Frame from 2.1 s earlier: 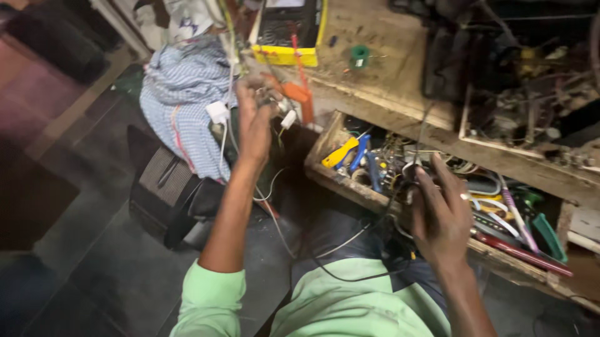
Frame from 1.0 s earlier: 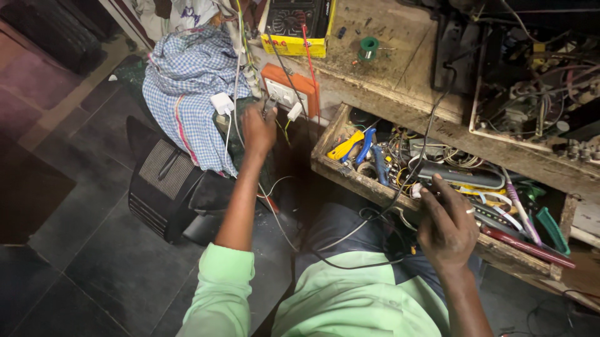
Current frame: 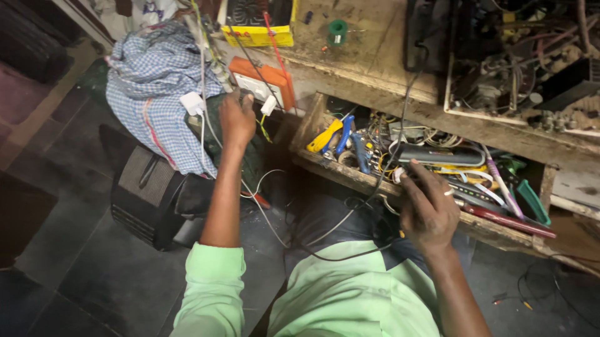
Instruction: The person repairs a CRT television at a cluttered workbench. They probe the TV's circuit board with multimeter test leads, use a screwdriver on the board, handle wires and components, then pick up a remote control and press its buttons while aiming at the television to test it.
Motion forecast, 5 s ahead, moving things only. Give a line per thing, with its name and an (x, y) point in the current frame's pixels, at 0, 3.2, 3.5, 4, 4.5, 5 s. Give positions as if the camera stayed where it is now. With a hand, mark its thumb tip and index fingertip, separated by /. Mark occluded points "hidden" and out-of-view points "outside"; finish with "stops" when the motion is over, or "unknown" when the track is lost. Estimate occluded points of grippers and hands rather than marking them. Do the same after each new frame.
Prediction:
grey remote control: (441, 156) (478, 149) (490, 151) (412, 85) (400, 50) (399, 59)
right hand: (411, 192)/(405, 174) (477, 159)/(480, 137) (472, 165)/(470, 148) (409, 133)/(410, 116) (394, 130)/(392, 122) (391, 135)/(391, 126)

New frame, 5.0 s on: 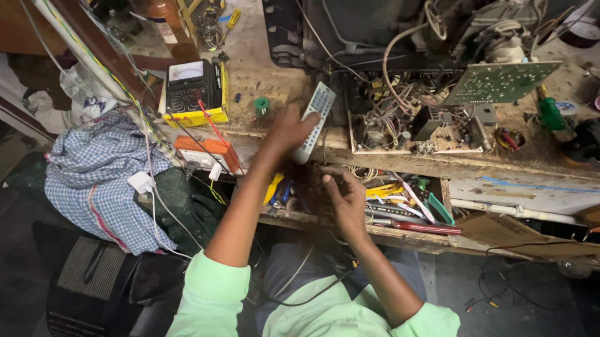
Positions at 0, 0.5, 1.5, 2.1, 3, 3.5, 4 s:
grey remote control: (313, 122) (297, 160) (304, 169) (301, 170) (262, 120) (273, 88) (276, 73)
left hand: (316, 115)/(311, 112) (293, 155)/(295, 144) (302, 166)/(304, 156) (300, 167)/(301, 157) (288, 125)/(261, 111) (287, 87)/(276, 76) (284, 55)/(266, 48)
right hand: (325, 178)/(323, 171) (332, 177)/(329, 173) (499, 150)/(505, 127) (593, 145)/outside (533, 102)/(540, 92) (553, 57)/(534, 60) (577, 18)/(523, 7)

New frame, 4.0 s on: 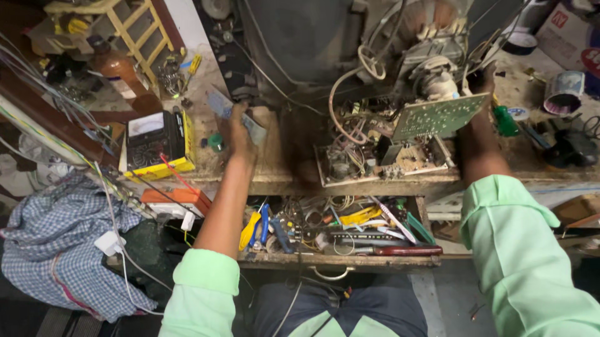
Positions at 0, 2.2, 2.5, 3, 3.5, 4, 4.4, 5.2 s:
grey remote control: (236, 116) (227, 148) (235, 204) (354, 238) (352, 233) stops
left hand: (240, 98)/(222, 93) (244, 151)/(220, 134) (254, 206)/(226, 186) (362, 263)/(341, 220) (362, 264)/(351, 213) (355, 265)/(350, 221) (356, 266)/(351, 221) (355, 264)/(348, 215)
right hand: (506, 38)/(458, 31) (512, 49)/(501, 51) (482, 181)/(470, 183) (381, 224)/(361, 222) (363, 233)/(353, 219) (350, 240)/(348, 218) (350, 241)/(348, 218) (353, 243)/(350, 223)

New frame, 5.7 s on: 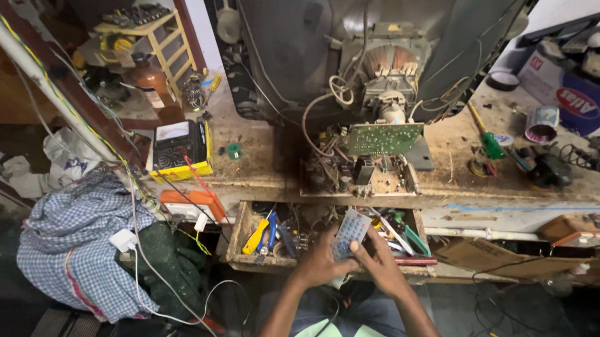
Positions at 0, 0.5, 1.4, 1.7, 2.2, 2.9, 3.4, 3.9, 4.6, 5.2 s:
grey remote control: (350, 237) (347, 235) (336, 242) (325, 241) (267, 182) hidden hidden (263, 196) (272, 221) (269, 221)
left hand: (357, 266)/(343, 219) (355, 264)/(348, 230) (338, 241)/(340, 219) (324, 236)/(328, 216) (270, 172)/(263, 156) (274, 167)/(263, 167) (274, 166)/(263, 167) (264, 186)/(262, 179) (267, 213)/(269, 206) (266, 218)/(259, 201)
right hand: (353, 245)/(352, 226) (351, 246)/(355, 221) (356, 244)/(350, 224) (356, 241)/(351, 221) (353, 241)/(347, 222) (349, 242)/(344, 227) (348, 245)/(342, 228) (347, 244)/(342, 229) (344, 246)/(339, 234) (346, 252)/(343, 240)

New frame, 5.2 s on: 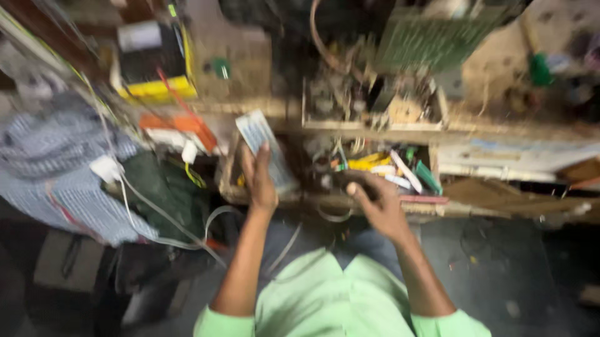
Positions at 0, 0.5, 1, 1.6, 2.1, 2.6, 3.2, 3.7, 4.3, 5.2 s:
black AV cable with yellow and red plugs: (314, 260) (314, 260) (320, 252) (321, 252) (307, 248) (325, 219) (338, 182) (342, 176) (351, 176) (351, 174)
left hand: (264, 148)/(255, 129) (262, 145)/(264, 141) (264, 143)/(266, 138) (263, 144)/(264, 136) (263, 145)/(266, 137) (262, 145)/(259, 129) (262, 145)/(256, 128) (262, 146)/(257, 130) (264, 143)/(262, 131) (264, 143)/(263, 132)
right hand: (351, 187)/(348, 175) (357, 257)/(356, 252) (341, 245)/(345, 241) (341, 238)/(350, 245) (368, 248)/(358, 226) (371, 170)/(371, 156) (372, 157)/(373, 143) (372, 150)/(374, 136) (381, 151)/(386, 139) (379, 152)/(381, 142)

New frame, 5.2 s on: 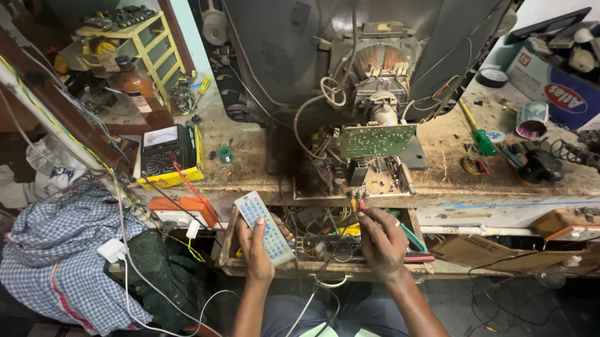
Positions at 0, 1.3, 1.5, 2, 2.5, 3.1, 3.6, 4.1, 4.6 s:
left hand: (260, 219)/(260, 209) (260, 221)/(259, 209) (260, 219)/(259, 209) (260, 219)/(260, 211) (259, 219)/(260, 210) (268, 231)/(266, 208) (268, 233)/(264, 209) (275, 237)/(267, 213) (274, 242)/(267, 218)
right hand: (363, 221)/(362, 212) (361, 219)/(360, 209) (360, 217)/(361, 208) (362, 216)/(361, 206) (372, 218)/(372, 208) (366, 243)/(363, 237) (278, 236)/(286, 215) (283, 238)/(286, 216) (281, 246)/(284, 224)

